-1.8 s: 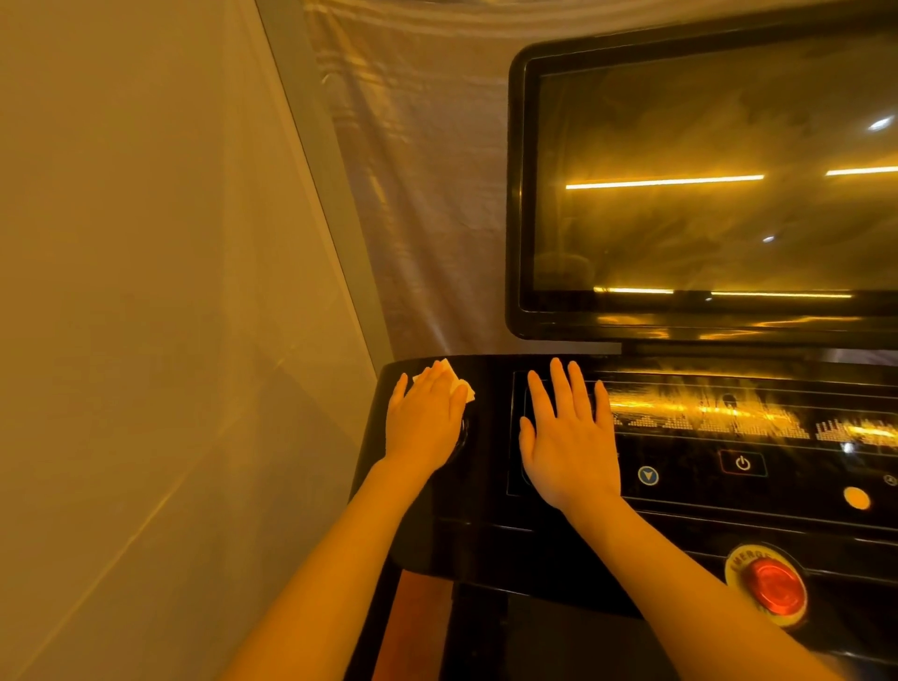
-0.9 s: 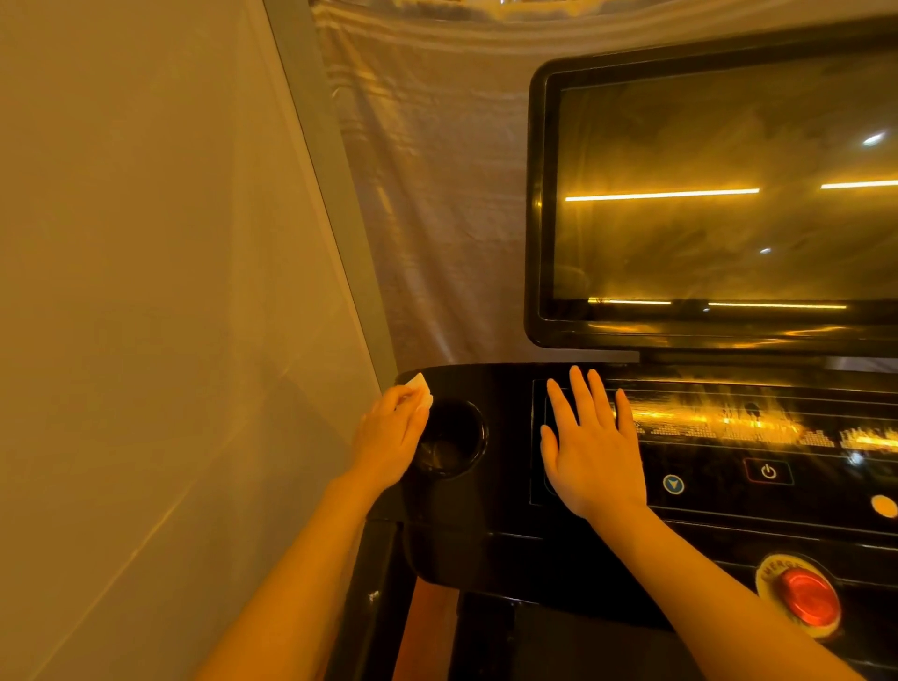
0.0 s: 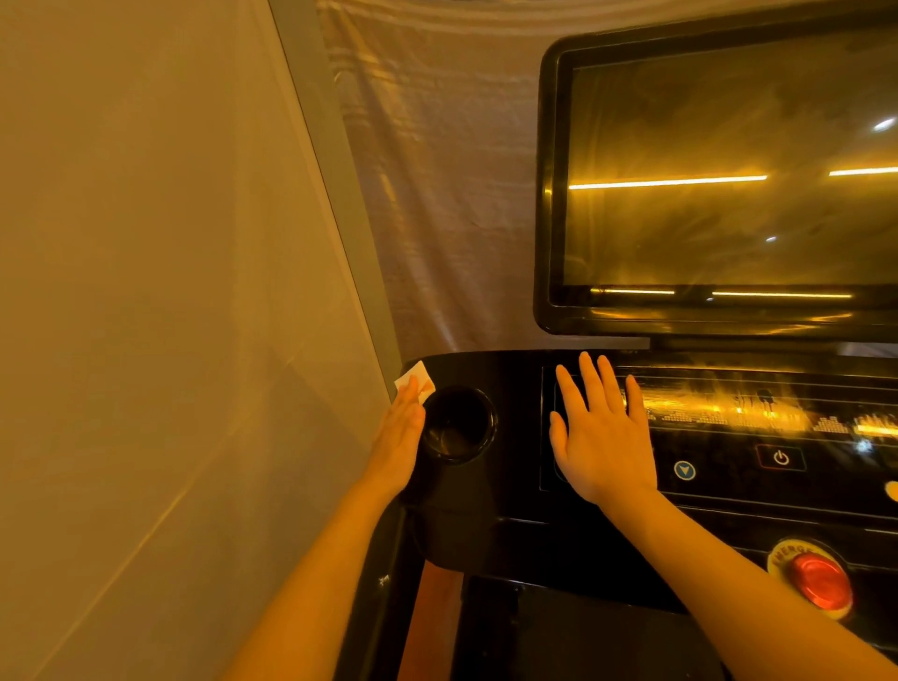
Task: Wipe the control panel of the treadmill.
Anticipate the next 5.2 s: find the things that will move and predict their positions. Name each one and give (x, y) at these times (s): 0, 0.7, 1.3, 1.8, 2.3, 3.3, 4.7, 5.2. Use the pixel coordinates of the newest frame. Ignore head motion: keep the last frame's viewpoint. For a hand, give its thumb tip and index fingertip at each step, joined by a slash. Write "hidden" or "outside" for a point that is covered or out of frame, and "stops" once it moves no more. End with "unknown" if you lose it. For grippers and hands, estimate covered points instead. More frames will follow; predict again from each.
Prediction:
white folded wipe: (417, 381) (405, 445) (472, 494) (475, 514) (483, 532) (437, 481) (394, 492) (389, 551)
left hand: (424, 399)/(412, 374) (442, 475)/(413, 437) (512, 542)/(484, 474) (516, 573)/(493, 503) (527, 593)/(496, 519) (442, 484)/(416, 451) (409, 498)/(379, 473) (397, 561)/(364, 530)
right hand: (553, 410)/(566, 370) (538, 430)/(551, 387) (537, 437)/(548, 392) (538, 437)/(549, 393) (537, 439)/(549, 394) (519, 450)/(540, 402) (509, 464)/(522, 410) (453, 546)/(425, 504)

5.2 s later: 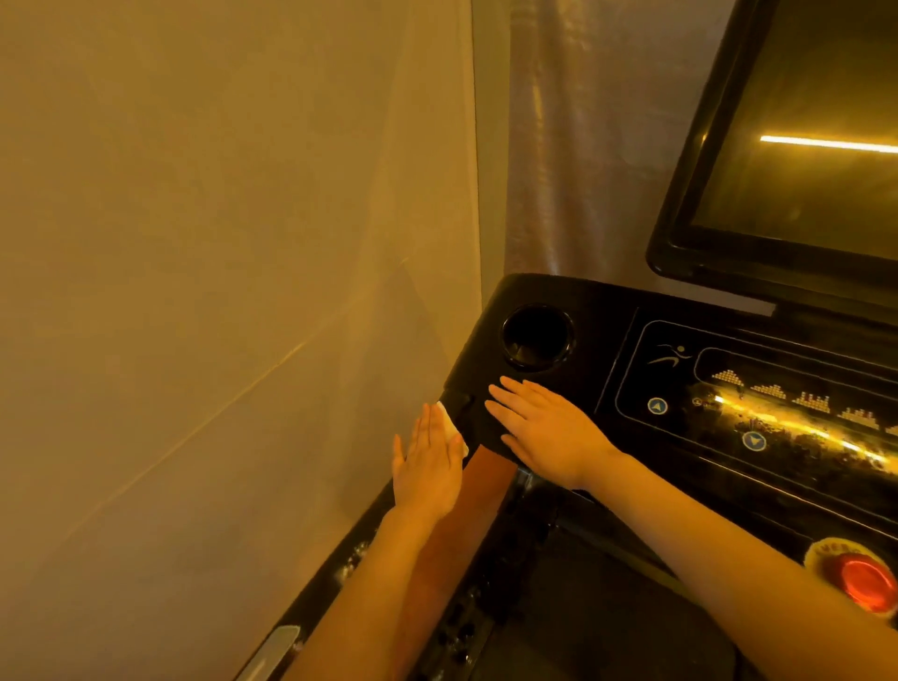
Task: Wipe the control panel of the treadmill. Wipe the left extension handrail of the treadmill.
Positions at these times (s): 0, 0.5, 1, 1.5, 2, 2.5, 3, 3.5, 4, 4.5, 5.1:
white folded wipe: (448, 424) (444, 408) (448, 420) (437, 446) (429, 457) (424, 456) (420, 468) (408, 485) (396, 497) (388, 514) (379, 523)
left hand: (452, 433)/(432, 402) (450, 417)/(436, 392) (450, 421)/(434, 394) (440, 445)/(420, 416) (432, 459)/(409, 432) (434, 461)/(404, 438) (434, 473)/(400, 450) (422, 488)/(385, 468) (412, 503)/(373, 482) (410, 517)/(363, 497) (393, 527)/(350, 508)
right hand: (501, 435)/(487, 396) (478, 413)/(466, 373) (477, 412)/(466, 374) (477, 412)/(463, 377) (450, 422)/(435, 389) (445, 423)/(431, 391) (444, 425)/(429, 393) (442, 425)/(428, 404) (412, 468)/(393, 447) (405, 473)/(390, 452) (405, 478)/(387, 454)

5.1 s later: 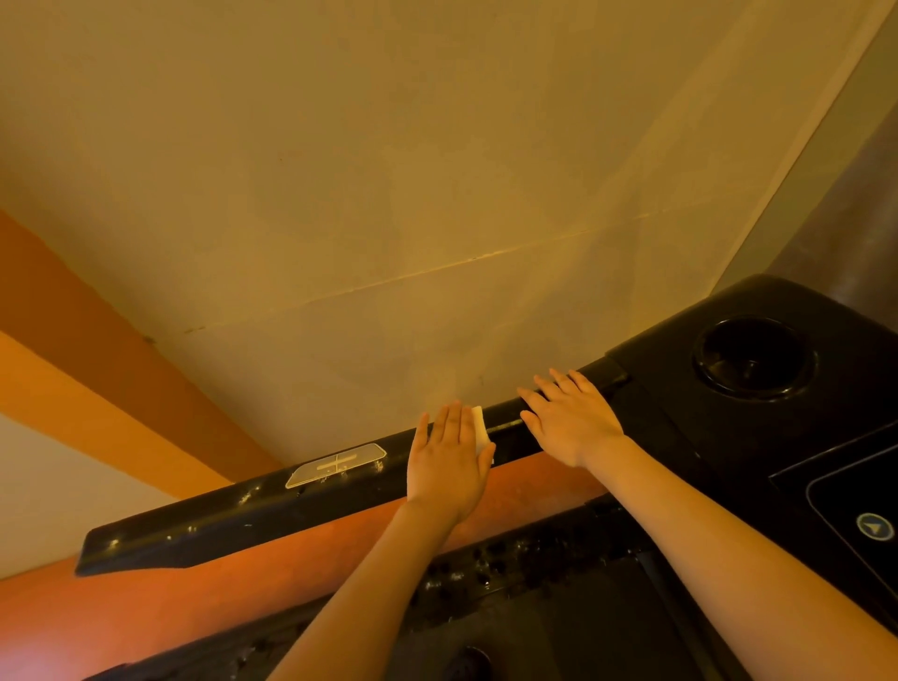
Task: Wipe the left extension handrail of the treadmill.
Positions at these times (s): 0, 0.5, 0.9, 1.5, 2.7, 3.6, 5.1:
white folded wipe: (478, 427) (477, 428) (470, 436) (476, 437) (408, 457) (408, 458) (308, 494)
left hand: (488, 437)/(464, 400) (475, 446)/(467, 403) (467, 435)/(459, 396) (470, 432)/(461, 399) (404, 454)/(393, 412) (403, 453)/(391, 413) (300, 490)/(286, 454)
right hand: (521, 407)/(517, 379) (499, 426)/(498, 410) (499, 426)/(498, 400) (497, 424)/(497, 400) (447, 443)/(449, 403) (435, 438)/(449, 405) (389, 461)/(406, 438)

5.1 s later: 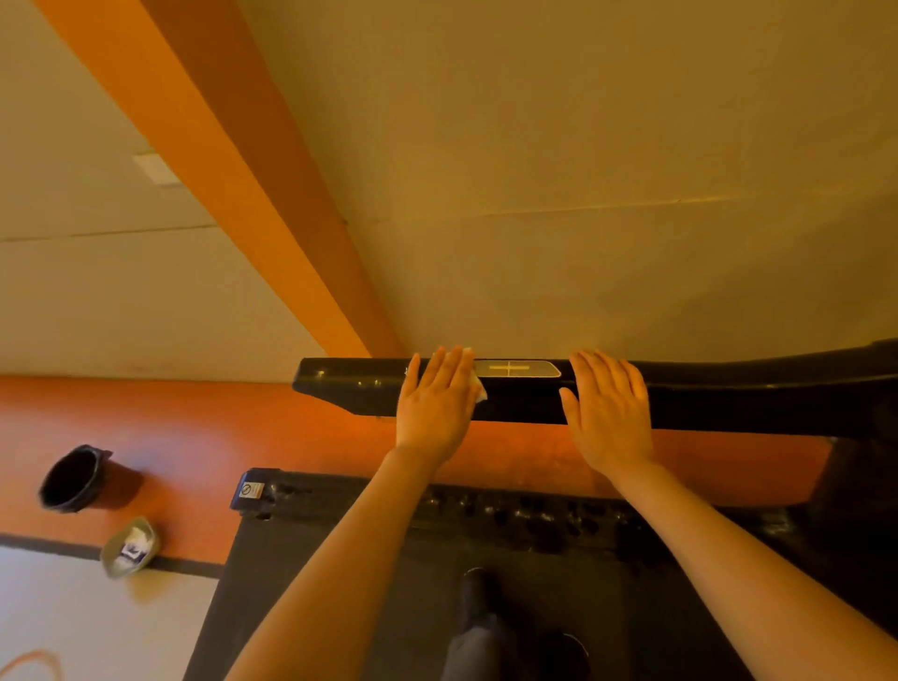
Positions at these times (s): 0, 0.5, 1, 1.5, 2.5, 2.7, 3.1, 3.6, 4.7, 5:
white folded wipe: (476, 388) (506, 388) (435, 385) (420, 386) (337, 384) (360, 386) (323, 383) (375, 383) (339, 384) (340, 385)
left hand: (471, 381)/(463, 345) (502, 377)/(499, 346) (427, 376)/(431, 354) (413, 375)/(416, 342) (329, 375)/(335, 352) (351, 379)/(355, 358) (315, 378)/(321, 348) (368, 381)/(371, 350) (339, 389)/(327, 352) (344, 397)/(332, 355)
right hand: (563, 382)/(578, 367) (564, 382)/(582, 370) (452, 373)/(475, 352) (428, 376)/(457, 358) (435, 375)/(460, 369) (435, 382)/(459, 369) (433, 379)/(461, 370) (429, 384)/(458, 362) (427, 388)/(451, 355) (386, 400)/(406, 359)

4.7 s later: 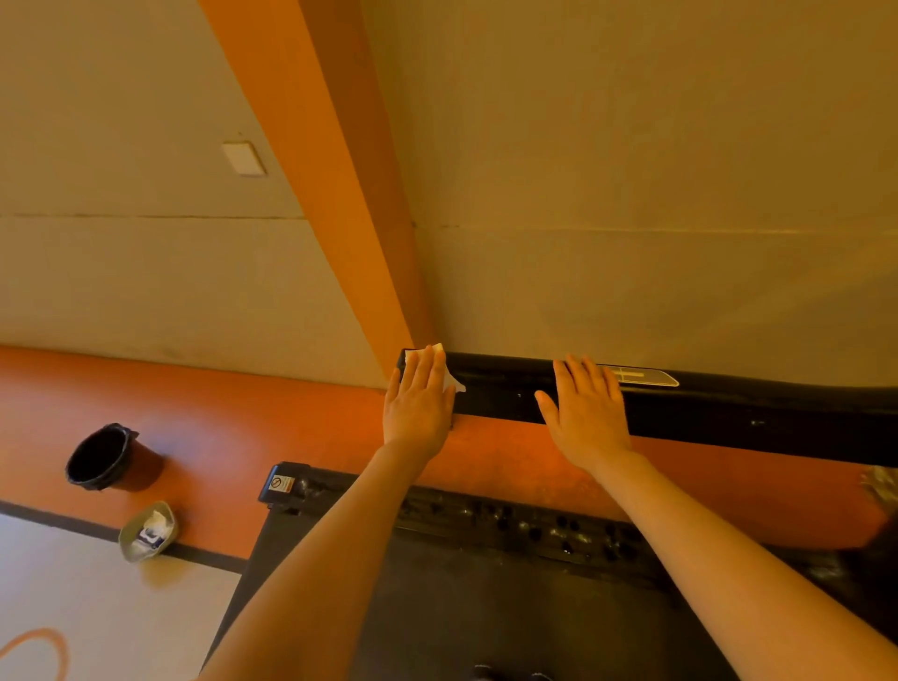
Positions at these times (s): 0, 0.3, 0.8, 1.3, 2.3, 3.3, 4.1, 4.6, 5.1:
white folded wipe: (446, 375) (446, 376) (442, 374) (452, 378) (441, 383) (440, 401) (453, 390) (473, 383) (481, 402)
left hand: (447, 380)/(436, 342) (448, 389)/(439, 346) (448, 390)/(440, 354) (444, 364)/(439, 338) (457, 384)/(432, 368) (455, 406)/(428, 386) (473, 393)/(448, 370) (489, 389)/(475, 361) (499, 409)/(490, 384)
right hand: (540, 386)/(558, 356) (494, 395)/(511, 357) (492, 399)/(519, 361) (491, 389)/(515, 353) (488, 381)/(521, 352) (489, 380)/(519, 352) (547, 404)/(574, 386) stops

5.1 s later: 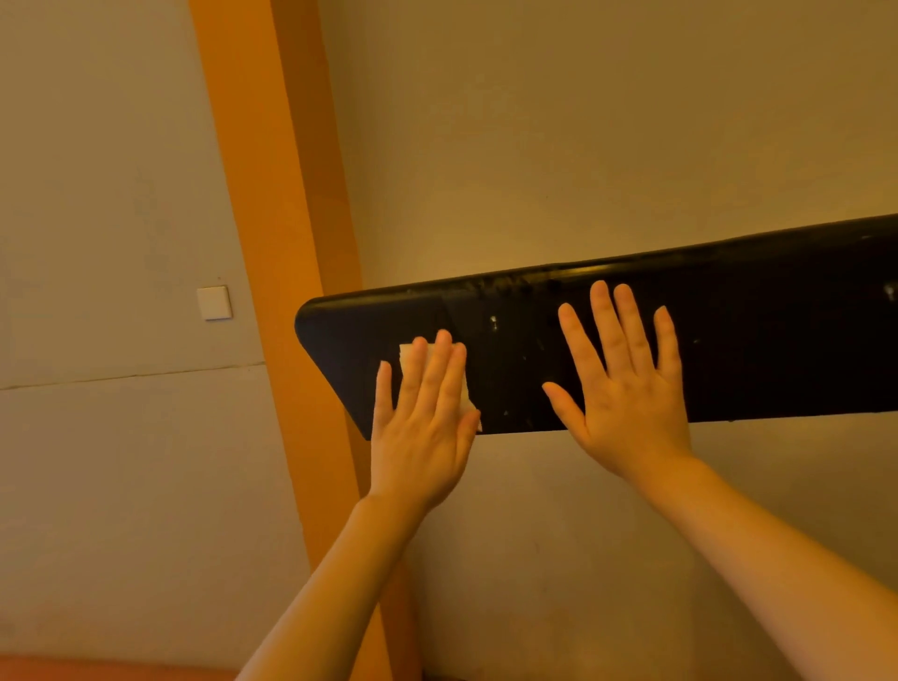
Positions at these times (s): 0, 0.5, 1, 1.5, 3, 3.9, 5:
white folded wipe: (438, 382) (461, 385) (461, 371) (462, 310) (485, 386) (519, 356) (549, 356)
left hand: (470, 398)/(450, 338) (497, 405)/(473, 343) (498, 390)/(476, 330) (497, 322)/(467, 257) (521, 415)/(504, 352) (541, 392)/(538, 325) (567, 394)/(570, 326)
right hand: (545, 374)/(569, 295) (544, 377)/(566, 300) (546, 377)/(567, 302) (548, 376)/(568, 299) (605, 368)/(618, 295) (604, 367)/(620, 294) (655, 361)/(676, 284)

